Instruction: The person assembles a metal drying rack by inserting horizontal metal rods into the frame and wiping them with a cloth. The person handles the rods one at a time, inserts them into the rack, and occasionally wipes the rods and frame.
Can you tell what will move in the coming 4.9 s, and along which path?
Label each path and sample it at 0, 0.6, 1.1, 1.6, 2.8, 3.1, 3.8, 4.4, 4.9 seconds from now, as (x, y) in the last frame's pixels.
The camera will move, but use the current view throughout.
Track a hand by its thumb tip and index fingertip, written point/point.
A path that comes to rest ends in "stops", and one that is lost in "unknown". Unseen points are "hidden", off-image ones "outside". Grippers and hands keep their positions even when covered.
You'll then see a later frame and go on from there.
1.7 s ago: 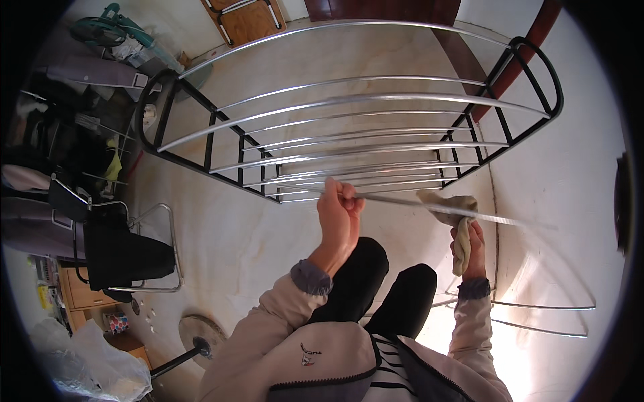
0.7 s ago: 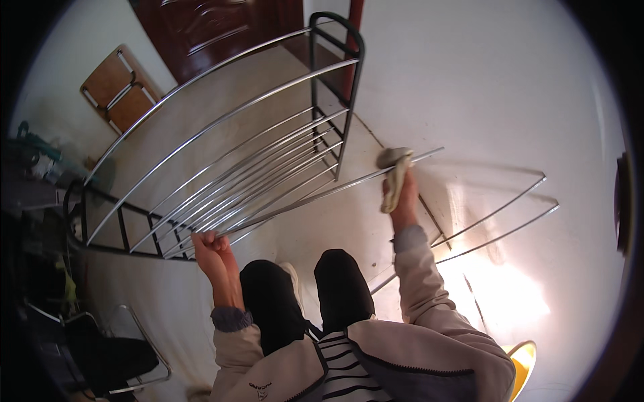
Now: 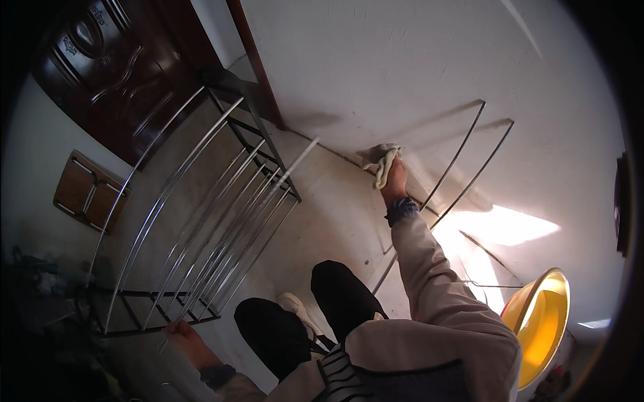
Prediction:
beige wiping cloth: (382, 163) (341, 187) (355, 186) (340, 179) (303, 204) (291, 214) (365, 203) (370, 215) (306, 204)
chrome metal rod: (241, 231) (267, 200) (287, 210) (307, 210) (295, 117) (209, 224) (257, 296) (190, 241) (174, 222)
left hand: (166, 322)/(175, 324) (179, 304)/(185, 307) (193, 295)/(199, 300) (200, 293)/(211, 297) (274, 210)/(263, 182) (215, 233)/(228, 230) (162, 338)/(172, 332) (141, 282)/(147, 278) (132, 276)/(137, 273)
right hand: (387, 154)/(378, 157) (351, 177)/(339, 184) (365, 176)/(355, 179) (351, 162)/(341, 167) (293, 202)/(296, 197) (298, 230)/(300, 223) (364, 195)/(362, 194) (368, 208)/(367, 200) (304, 182)/(300, 189)

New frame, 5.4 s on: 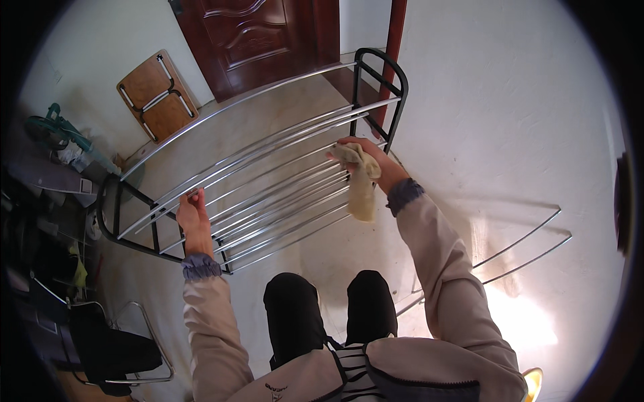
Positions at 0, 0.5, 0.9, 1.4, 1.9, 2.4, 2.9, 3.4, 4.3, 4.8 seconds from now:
beige wiping cloth: (360, 178) (334, 160) (331, 157) (345, 160) (348, 156) (355, 160) (407, 195) (416, 165) (402, 151) (400, 155)
left hand: (183, 192)/(189, 191) (194, 187)/(198, 186) (199, 185)/(203, 185) (217, 185)/(221, 188) (208, 180)/(213, 179) (208, 187)/(211, 182) (195, 195)/(197, 194) (136, 295)/(137, 284) (145, 237)/(150, 227) (147, 236)/(150, 226)
right hand: (344, 144)/(335, 143) (329, 134)/(323, 136) (329, 127)/(319, 132) (341, 150)/(339, 131) (341, 133)/(333, 129) (353, 131)/(341, 130) (403, 164)/(393, 156) (408, 141)/(397, 130) (384, 125)/(379, 120) (381, 128)/(376, 123)

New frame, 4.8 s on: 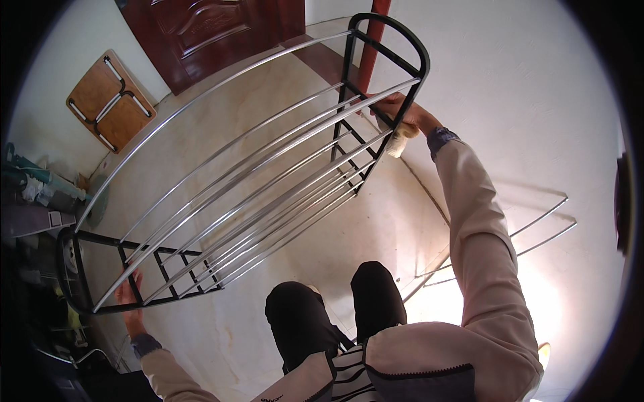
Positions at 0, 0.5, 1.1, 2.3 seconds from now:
beige wiping cloth: (399, 138) (434, 196) (508, 266) (468, 231)
chrome metal rod: (511, 257) (511, 257) (505, 254) (423, 214)
left hand: (124, 279)/(125, 265) (191, 325)/(188, 316) (254, 247)/(258, 239) (360, 258)/(365, 238)
right hand: (375, 108)/(367, 102) (453, 171)/(443, 170) (526, 242)/(528, 242) (500, 191)/(483, 193)

